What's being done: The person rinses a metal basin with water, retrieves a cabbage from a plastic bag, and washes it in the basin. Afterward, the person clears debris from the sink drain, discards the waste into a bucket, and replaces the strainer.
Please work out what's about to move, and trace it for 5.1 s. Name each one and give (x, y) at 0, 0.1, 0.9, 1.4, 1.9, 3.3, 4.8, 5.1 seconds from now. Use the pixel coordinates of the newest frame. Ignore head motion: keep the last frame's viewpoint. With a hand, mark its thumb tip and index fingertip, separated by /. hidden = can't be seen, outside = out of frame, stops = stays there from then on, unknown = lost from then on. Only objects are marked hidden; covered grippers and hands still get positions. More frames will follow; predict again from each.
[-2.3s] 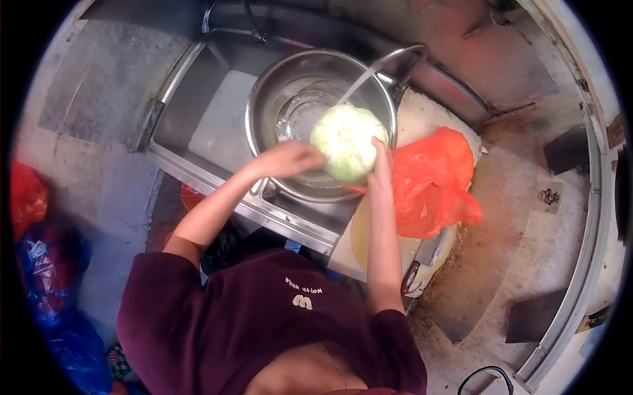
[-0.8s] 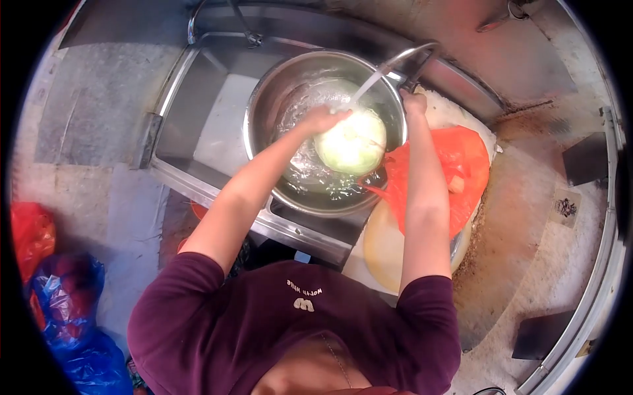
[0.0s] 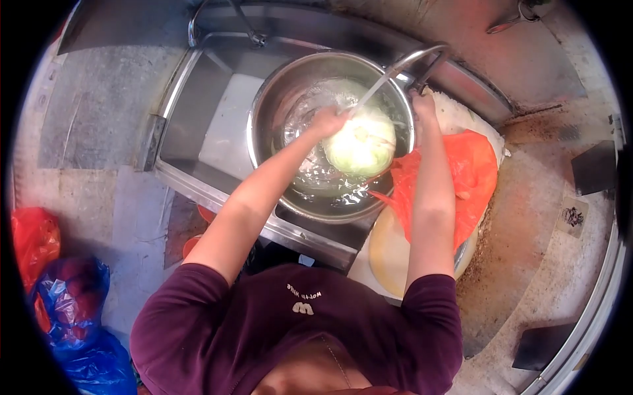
orange-red plastic bag: (458, 185) (458, 185) (458, 185) (450, 188) (408, 212) (234, 139) stops
left hand: (352, 112)/(336, 112) (352, 112)/(337, 111) (358, 120)/(344, 109) (430, 220)/(430, 214) (238, 186)/(242, 181) (181, 166)/(178, 169) stops
right hand: (410, 88)/(411, 96) (412, 88)/(409, 98) (376, 148)/(388, 139) (448, 213)/(458, 207) (346, 214)/(344, 207) (246, 138)/(250, 132) (264, 112)/(268, 104) (252, 125)/(253, 116)

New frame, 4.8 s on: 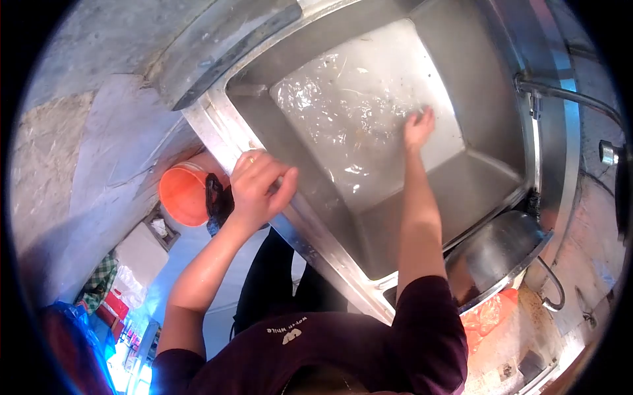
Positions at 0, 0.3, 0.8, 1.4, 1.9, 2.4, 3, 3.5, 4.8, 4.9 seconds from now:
right hand: (413, 113)/(423, 106) (386, 111)/(393, 100) (339, 90)/(337, 72) (355, 153)/(350, 141) (421, 128)/(430, 129) (411, 125)/(419, 124) (388, 102)/(394, 97) (350, 100)/(359, 82) (407, 101)/(420, 96) (385, 101)/(395, 91)

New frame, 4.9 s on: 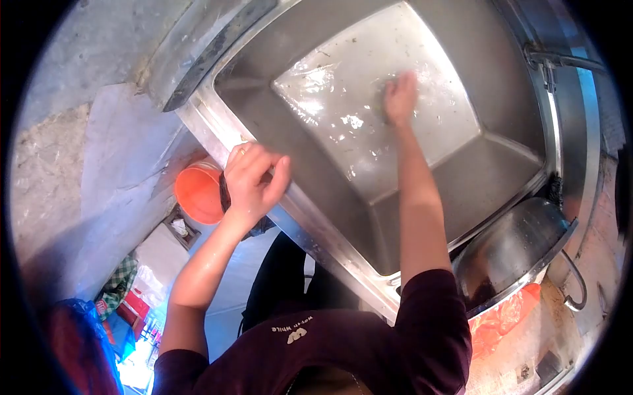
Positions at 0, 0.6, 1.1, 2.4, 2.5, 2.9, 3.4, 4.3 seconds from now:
right hand: (392, 85)/(402, 74) (409, 116)/(411, 116) (407, 114)/(406, 111) stops

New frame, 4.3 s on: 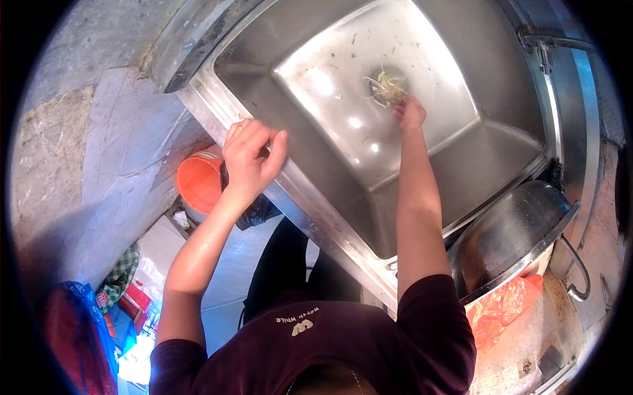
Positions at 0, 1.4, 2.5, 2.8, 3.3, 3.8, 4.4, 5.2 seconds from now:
round metal mesh sink strainer: (389, 88) (391, 84) (391, 84) (390, 84) (388, 85) (421, 14) (401, 45) (226, 130)
left hand: (282, 135)/(276, 141) (281, 132)/(275, 141) (281, 133)/(275, 141) (282, 134)/(274, 141) (282, 133)/(275, 142) (280, 135)/(272, 143) (228, 140)/(234, 140) (243, 273)/(248, 273)
right hand: (404, 97)/(404, 95) (405, 95)/(406, 94) (403, 93)/(405, 94) (403, 93)/(405, 94) (402, 91)/(404, 89) (434, 41)/(437, 35) (417, 74)/(421, 70) (242, 152)/(241, 151)

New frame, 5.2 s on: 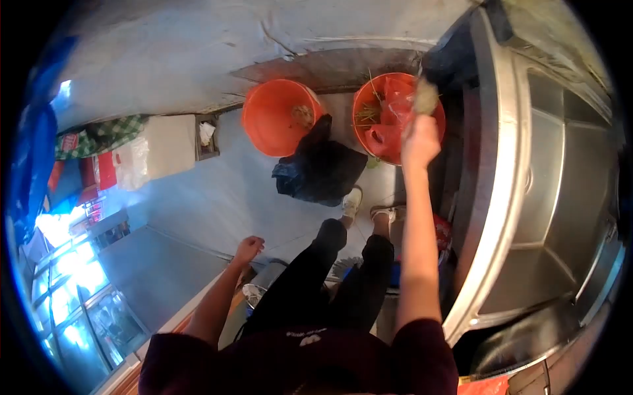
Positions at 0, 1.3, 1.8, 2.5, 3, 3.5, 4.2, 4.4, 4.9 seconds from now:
round metal mesh sink strainer: (425, 97) (571, 205) (542, 151) (538, 154) (533, 152) (531, 152) (506, 109) (377, 120) (573, 161)
left hand: (261, 239)/(264, 243) (571, 192)/(565, 182) (536, 136)/(534, 129) (535, 137)/(532, 128) (529, 137)/(526, 127) (528, 136)/(525, 129) (496, 87)/(493, 87) (354, 109)/(351, 117) (577, 141)/(571, 126)
right hand: (418, 129)/(420, 128) (576, 240)/(567, 236) (517, 177)/(519, 179) (516, 176)/(518, 176) (498, 150)/(499, 145) (516, 178)/(515, 179) unknown

